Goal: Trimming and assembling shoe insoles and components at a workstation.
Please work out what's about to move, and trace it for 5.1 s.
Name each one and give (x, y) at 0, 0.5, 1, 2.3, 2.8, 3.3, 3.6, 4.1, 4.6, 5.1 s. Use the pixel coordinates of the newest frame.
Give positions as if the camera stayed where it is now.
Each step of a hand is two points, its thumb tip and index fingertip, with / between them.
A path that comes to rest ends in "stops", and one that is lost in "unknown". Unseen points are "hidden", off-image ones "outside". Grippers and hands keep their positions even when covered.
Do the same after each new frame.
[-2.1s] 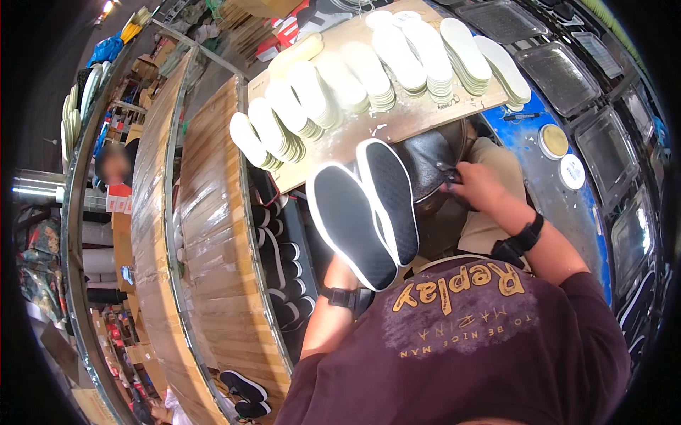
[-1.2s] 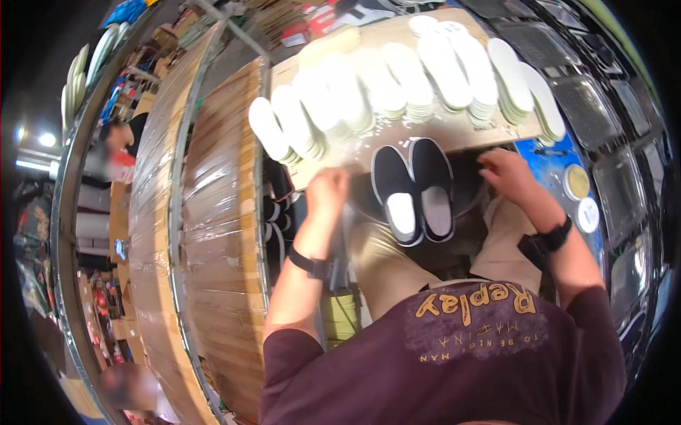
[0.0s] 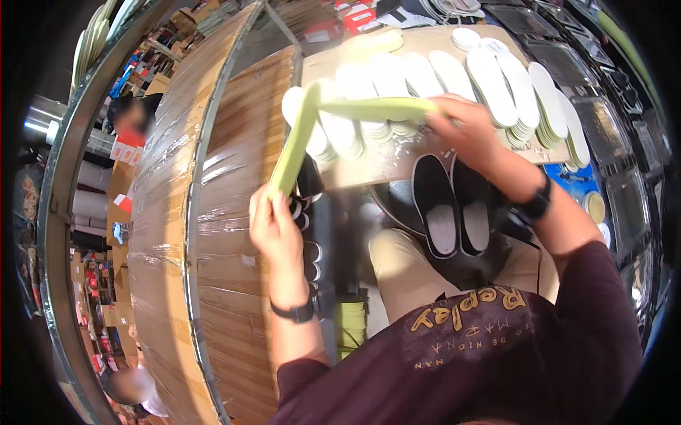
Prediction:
black slip-on shoe pair: (451, 205) (451, 205) (448, 203) (170, 355) hidden hidden hidden hidden outside outside
black slip-on shoe pair: hidden hidden hidden hidden hidden (641, 321) (642, 312) (638, 256) (497, 211) (479, 206)
white and green insole: (296, 143) (448, 245) (441, 229) hidden hidden hidden hidden hidden hidden hidden
white and green insole: (380, 108) (499, 232) (468, 216) hidden hidden hidden hidden hidden hidden hidden
left hand: (276, 193)/(276, 183) (448, 275)/(445, 271) (439, 264)/(439, 262) (148, 403)/(145, 397) (137, 372)/(132, 365) (193, 256)/(182, 256) (238, 218)/(221, 223) (419, 223)/(414, 222) (441, 240)/(437, 233) (467, 201)/(454, 208)
right hand: (430, 117)/(423, 107) (521, 246)/(516, 235) (474, 243)/(476, 238) (496, 241)/(494, 238) (494, 245)/(496, 242) (576, 237)/(573, 232) (627, 315)/(634, 314) (606, 268)/(613, 275) (476, 255)/(477, 246) (580, 309)/(587, 300)

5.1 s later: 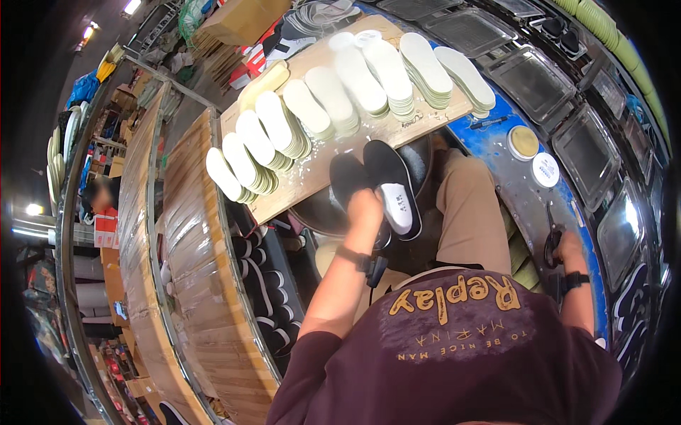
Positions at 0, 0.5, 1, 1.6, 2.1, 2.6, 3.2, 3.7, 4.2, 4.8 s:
black slip-on shoe pair: (375, 191) (347, 213) (335, 238) (313, 238) (326, 233) (351, 204) (292, 243) (186, 210) (180, 175) (180, 175)
black-handled scissors: (552, 238) (478, 205) (408, 222) (408, 237) (401, 250) (438, 230) (444, 226) (438, 226) (481, 198) (621, 267)
left hand: (379, 189)/(372, 199) (333, 230)/(334, 223) (319, 257)/(317, 249) (321, 241)/(325, 229) (337, 228)/(343, 226) (361, 228)/(350, 216) (328, 278)/(308, 270) (198, 209)/(186, 207) (328, 210)/(331, 204) (363, 241)/(364, 225)
right hand: (557, 252)/(562, 240) (479, 218)/(486, 197) (416, 239)/(436, 220) (416, 252)/(432, 230) (415, 264)/(430, 239) (442, 246)/(459, 229) (452, 237)/(468, 223) (448, 240)/(465, 225) (497, 210)/(497, 197) (619, 271)/(626, 269)

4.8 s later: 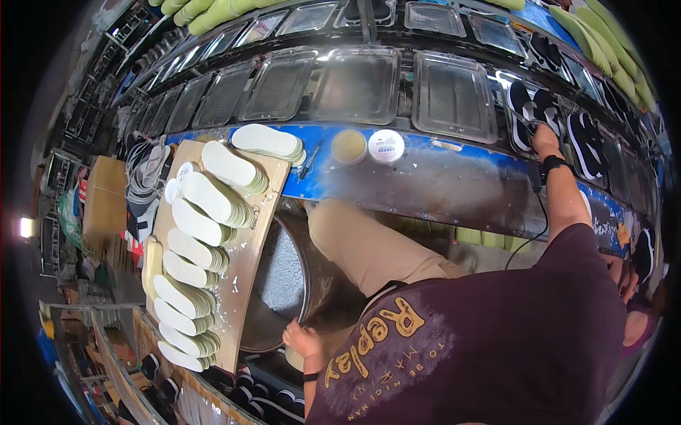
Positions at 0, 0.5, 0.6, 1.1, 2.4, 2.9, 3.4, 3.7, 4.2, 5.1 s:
black slip-on shoe pair: (532, 115) (515, 119) (492, 115) (266, 298) (268, 284) (277, 320) (283, 344) (284, 347) (270, 325) (279, 293)
black-handled scissors: (531, 130) (470, 187) (450, 204) (314, 303) (316, 299) (282, 284) (286, 287) (292, 280) (459, 187) hidden
white and green insole: hidden hidden hidden hidden hidden hidden hidden (190, 236) (190, 236) (182, 224)
left hand: (308, 330)/(297, 319) (308, 327)/(299, 318) (309, 325)/(300, 317) (287, 328)/(294, 314) (280, 280)/(286, 294) (277, 323)/(279, 314) (284, 348)/(291, 339) (281, 344)/(286, 337) (270, 331)/(273, 327) (224, 230)/(215, 228)
right hand: (533, 134)/(537, 124) (518, 113)/(521, 104) (497, 111)/(502, 103) (315, 293)/(310, 284) (327, 290)/(316, 285) (297, 299)/(293, 278) (291, 302)/(301, 278) (297, 292)/(307, 268) (467, 185)/(467, 177) (234, 214)/(227, 207)

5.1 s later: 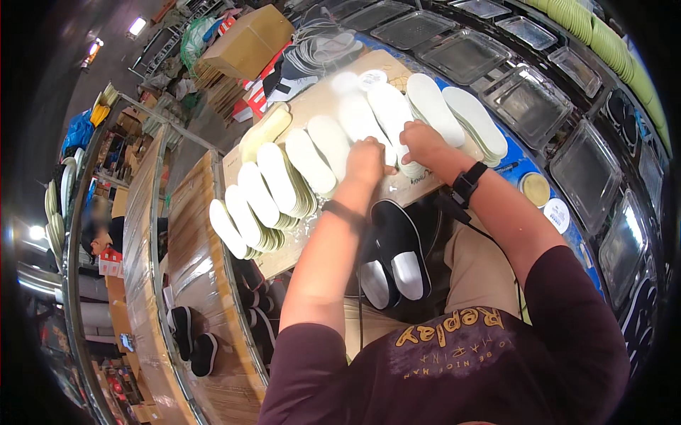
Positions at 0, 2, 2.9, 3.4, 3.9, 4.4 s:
black slip-on shoe pair: (195, 343) (195, 343) (195, 343) (198, 339) (201, 334) (212, 367)
black slip-on shoe pair: (392, 255) (381, 250) (225, 265) (175, 228) stops
white and green insole: (363, 124) (361, 265) hidden hidden hidden hidden
white and green insole: (393, 117) (407, 268) hidden hidden hidden hidden
left hand: (389, 161)/(381, 152) (367, 271)/(366, 270) (216, 281)/(218, 283) (190, 300)/(181, 304) (207, 324)/(203, 329) (230, 364)/(220, 371)
right hand: (409, 155)/(406, 144) (421, 288)/(428, 283) (488, 244)/(483, 238) (499, 246)/(494, 239) (498, 242)/(495, 236) (489, 246)/(484, 237)

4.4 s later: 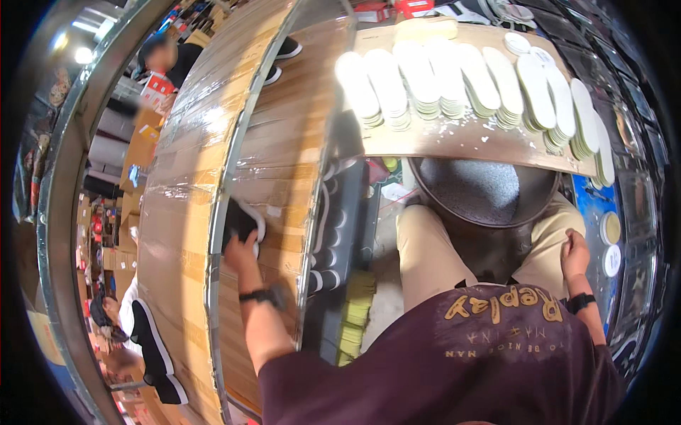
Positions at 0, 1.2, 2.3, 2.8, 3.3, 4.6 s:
black slip-on shoe pair: (244, 225) hidden (219, 345) stops
black slip-on shoe pair: hidden (622, 355) (495, 191) (501, 189) (456, 193) (494, 196)
black-handled scissors: hidden (588, 340) (588, 340) (582, 335) (590, 307) (591, 267)
left hand: (256, 233)/(237, 237) (386, 177)/(380, 174) (469, 203)/(465, 205) (481, 194)/(484, 194) (448, 205)/(453, 206) (478, 200)/(470, 206)
right hand: (572, 243)/(571, 234) (604, 368)/(607, 374) (553, 248)/(553, 240) (572, 345)/(581, 339) (582, 317)/(589, 309) (580, 281)/(588, 277)

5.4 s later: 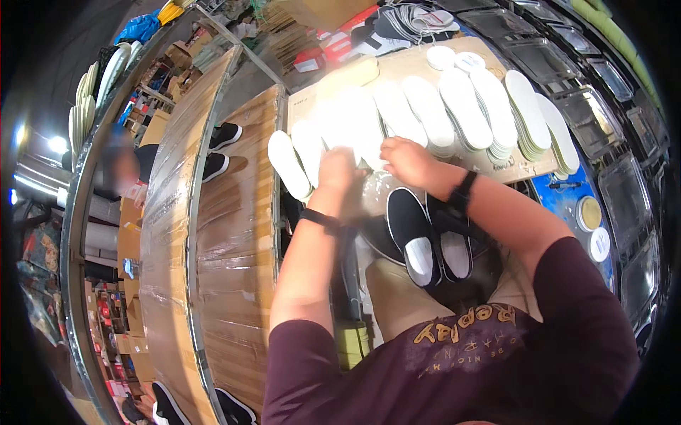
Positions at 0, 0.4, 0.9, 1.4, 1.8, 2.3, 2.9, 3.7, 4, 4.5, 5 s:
black slip-on shoe pair: (431, 236) (431, 236) (431, 236) (431, 236) (428, 233) (419, 225) (412, 229) (219, 155) stops
black slip-on shoe pair: hidden hidden hidden hidden hidden hidden hidden hidden hidden (638, 313) (641, 293)
white and green insole: (338, 127) (326, 134) (349, 272) (430, 291) (421, 267) (405, 237) hidden hidden hidden hidden hidden
white and green insole: (365, 125) (359, 122) (490, 214) (458, 273) (453, 256) (446, 233) hidden hidden hidden hidden hidden
left hand: (361, 172)/(350, 152) (337, 155)/(336, 147) (298, 298)/(297, 295) (438, 330)/(429, 330) (424, 304)/(424, 300) (411, 254)/(409, 256) (416, 239)/(409, 240) (280, 181)/(285, 176) (414, 270)/(418, 254) stops
right hand: (387, 167)/(386, 159) (375, 152)/(375, 148) (541, 189)/(531, 184) (477, 307)/(467, 298) (465, 293)/(463, 286) (444, 261)/(445, 257) (457, 251)/(453, 249) (540, 268)/(538, 265) (568, 256)/(565, 255) (634, 329)/(642, 325) (633, 281)/(638, 289)

